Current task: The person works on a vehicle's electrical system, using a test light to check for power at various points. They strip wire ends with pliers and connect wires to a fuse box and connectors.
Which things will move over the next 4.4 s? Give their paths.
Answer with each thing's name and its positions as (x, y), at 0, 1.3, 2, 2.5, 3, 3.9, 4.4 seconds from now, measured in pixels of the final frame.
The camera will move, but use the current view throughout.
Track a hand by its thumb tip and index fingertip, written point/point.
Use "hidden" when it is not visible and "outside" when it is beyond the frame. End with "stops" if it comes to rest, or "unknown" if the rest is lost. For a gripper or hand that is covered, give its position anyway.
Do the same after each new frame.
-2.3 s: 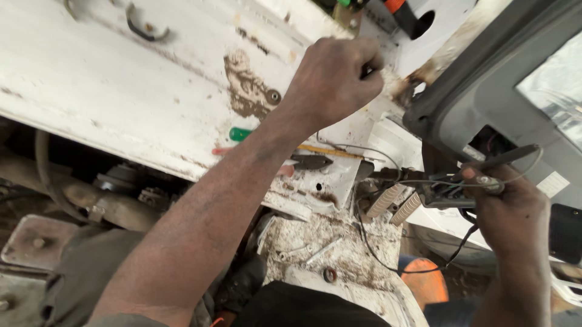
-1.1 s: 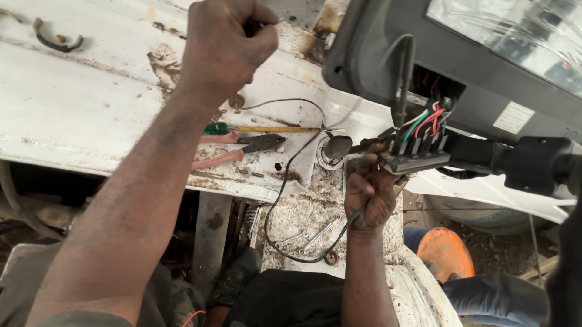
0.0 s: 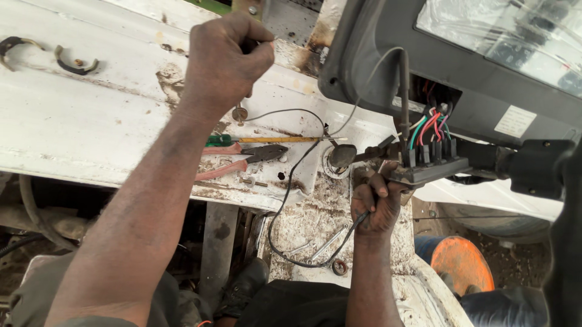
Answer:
test light bulb with wire leads and probes: (391, 189) (390, 186) (416, 189) (408, 193) (406, 196) (401, 200) (400, 195)
black switch panel with coloured wires: (430, 168) (426, 169) (430, 169) (438, 174) (440, 175) (437, 175) (433, 171)
left hand: (267, 42)/(268, 43) (274, 47)/(276, 47) (275, 48)/(277, 43) (278, 48)/(279, 45) (278, 49)/(280, 47) (279, 55)/(281, 53) (278, 52)/(280, 48)
right hand: (399, 184)/(394, 163) (419, 189)/(402, 158) (416, 196)/(398, 166) (416, 197)/(403, 166) (409, 189)/(406, 172) (421, 198)/(398, 173) (415, 188)/(403, 169)

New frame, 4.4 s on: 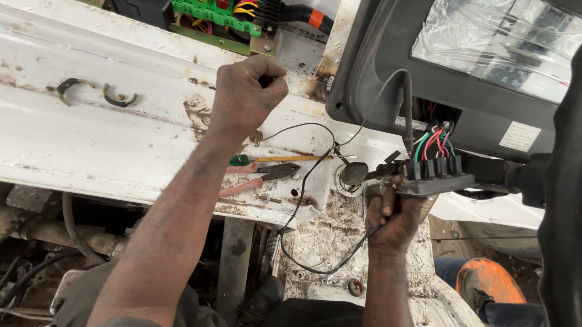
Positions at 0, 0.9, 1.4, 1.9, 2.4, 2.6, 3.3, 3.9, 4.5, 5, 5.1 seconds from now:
test light bulb with wire leads and probes: (405, 204) (404, 208) (407, 205) (403, 202) (405, 198) (413, 199) (416, 201) (460, 185) (416, 95) (399, 104) (405, 111)
black switch panel with coloured wires: (436, 181) (447, 180) (442, 179) (434, 178) (437, 175) (445, 175) (443, 179) (409, 168) stops
left hand: (284, 80)/(286, 76) (283, 79)/(284, 73) (284, 79)/(282, 74) (288, 81)/(283, 81) (289, 80)/(286, 79) (288, 80)/(286, 78) (286, 80)/(285, 78) (286, 79)/(283, 76) (283, 75)/(277, 74) (278, 83)/(278, 81) (263, 67)/(266, 60)
right hand: (420, 198)/(408, 180) (432, 203)/(408, 181) (434, 200)/(405, 176) (422, 198)/(410, 178) (417, 199)/(407, 175) (422, 199)/(412, 177) (445, 201)/(418, 175) (445, 180)/(452, 185) (399, 99)/(412, 99) (389, 100)/(394, 94) (379, 90)/(386, 86)

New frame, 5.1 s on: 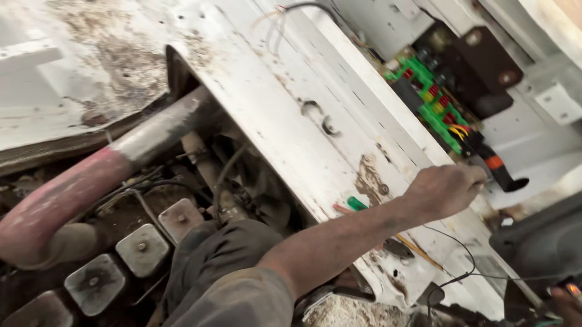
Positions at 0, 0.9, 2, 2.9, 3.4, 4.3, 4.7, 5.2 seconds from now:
test light bulb with wire leads and probes: (572, 291) outside (510, 215) (473, 205) (490, 223) (499, 209) (502, 209) (494, 200)
left hand: (469, 182)/(470, 178) (370, 115)/(370, 111) (380, 126)/(389, 109) (255, 61)/(258, 58) (263, 59)/(269, 55) (264, 74)/(270, 69) (265, 77)/(271, 71) (275, 75)/(279, 71)
right hand: (540, 254)/(543, 255) outside (478, 207)/(477, 196) (470, 194)/(466, 198) (475, 209)/(471, 210) (481, 206)/(483, 207) (482, 207)/(482, 208) (479, 199)/(481, 199)

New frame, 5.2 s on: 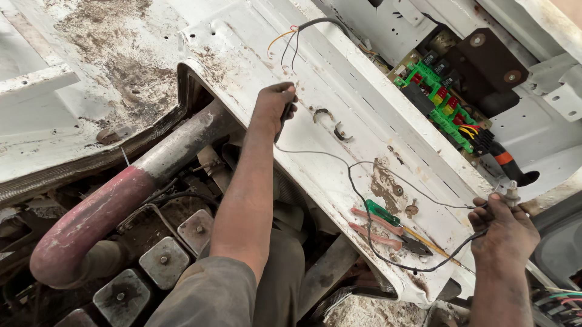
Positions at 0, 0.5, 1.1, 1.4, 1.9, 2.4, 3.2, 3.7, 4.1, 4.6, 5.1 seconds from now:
test light bulb with wire leads and probes: (509, 194) (501, 201) (506, 198) (510, 203) (515, 206) (548, 178) (507, 144) (464, 121) (464, 136) (466, 134) (472, 125)
black sleeved wire harness with white connector: (314, 21) (314, 21) (314, 21) (314, 21) (314, 21) (314, 21) (378, 36) (353, 41) (359, 47) (353, 43) (352, 37)
left hand: (294, 89)/(296, 86) (290, 87)/(293, 81) (296, 95)/(300, 91) (299, 100)/(303, 88) (301, 98)/(305, 90) (347, 83)/(338, 83) (374, 41)/(370, 31) (375, 39)/(373, 44) (380, 41)/(371, 47) (368, 47)/(377, 48) (380, 40)/(380, 39)
right hand: (494, 195)/(496, 195) (485, 201)/(488, 201) (490, 200)/(490, 202) (492, 201)/(492, 203) (497, 204)/(494, 206) (528, 182)/(524, 181) (493, 144)/(489, 140) (450, 130)/(446, 127) (448, 150)/(440, 149) (449, 146)/(440, 145) (455, 138)/(448, 139)

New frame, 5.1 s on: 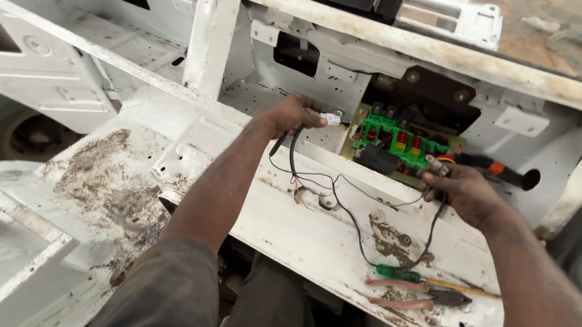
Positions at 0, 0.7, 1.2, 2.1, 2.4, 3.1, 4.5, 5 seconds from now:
test light bulb with wire leads and probes: (436, 165) (457, 162) (456, 135) (432, 163) (412, 140) (365, 124) stops
black sleeved wire harness with white connector: (296, 141) (281, 119) (302, 121) (303, 137) (285, 128) (269, 125) (251, 121) (238, 125)
left hand: (322, 126)/(322, 120) (304, 108)/(305, 111) (307, 50)/(326, 78) (311, 152)/(311, 141) (318, 126)/(315, 128) (316, 124)/(325, 112) (309, 126)/(299, 115) (296, 128)/(286, 117)
right hand: (429, 178)/(424, 177) (442, 176)/(433, 176) (444, 139)/(436, 147) (419, 168)/(418, 163) (405, 143)/(399, 144) (359, 132)/(362, 130) (364, 132)/(367, 130) (363, 132)/(368, 128)

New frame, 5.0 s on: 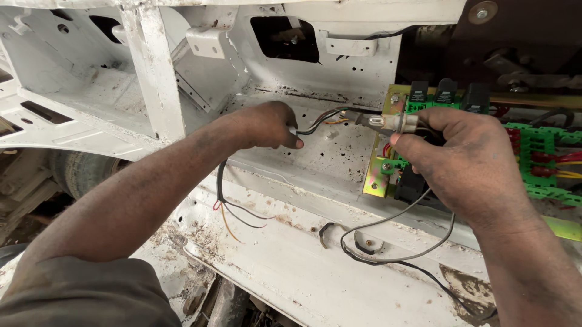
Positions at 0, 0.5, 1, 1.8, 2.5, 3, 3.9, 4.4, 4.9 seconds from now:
test light bulb with wire leads and probes: (395, 123) (383, 141) (380, 143) (383, 145) (375, 147) (371, 135) outside outside outside
black sleeved wire harness with white connector: (223, 166) (245, 170) (241, 170) (240, 171) (239, 172) (241, 180) (272, 201) stops
left hand: (296, 147)/(286, 129) (325, 144)/(308, 128) (327, 151)/(308, 133) (326, 164)/(311, 137) (324, 165)/(312, 138) (332, 149)/(331, 136) (347, 134)/(347, 137) (330, 132)/(335, 135) (328, 133)/(334, 134)
right hand: (396, 141)/(412, 121) (388, 157)/(394, 136) (389, 161)/(398, 143) (388, 159)/(393, 143) (385, 160)/(387, 146) (379, 151)/(376, 133) outside outside outside

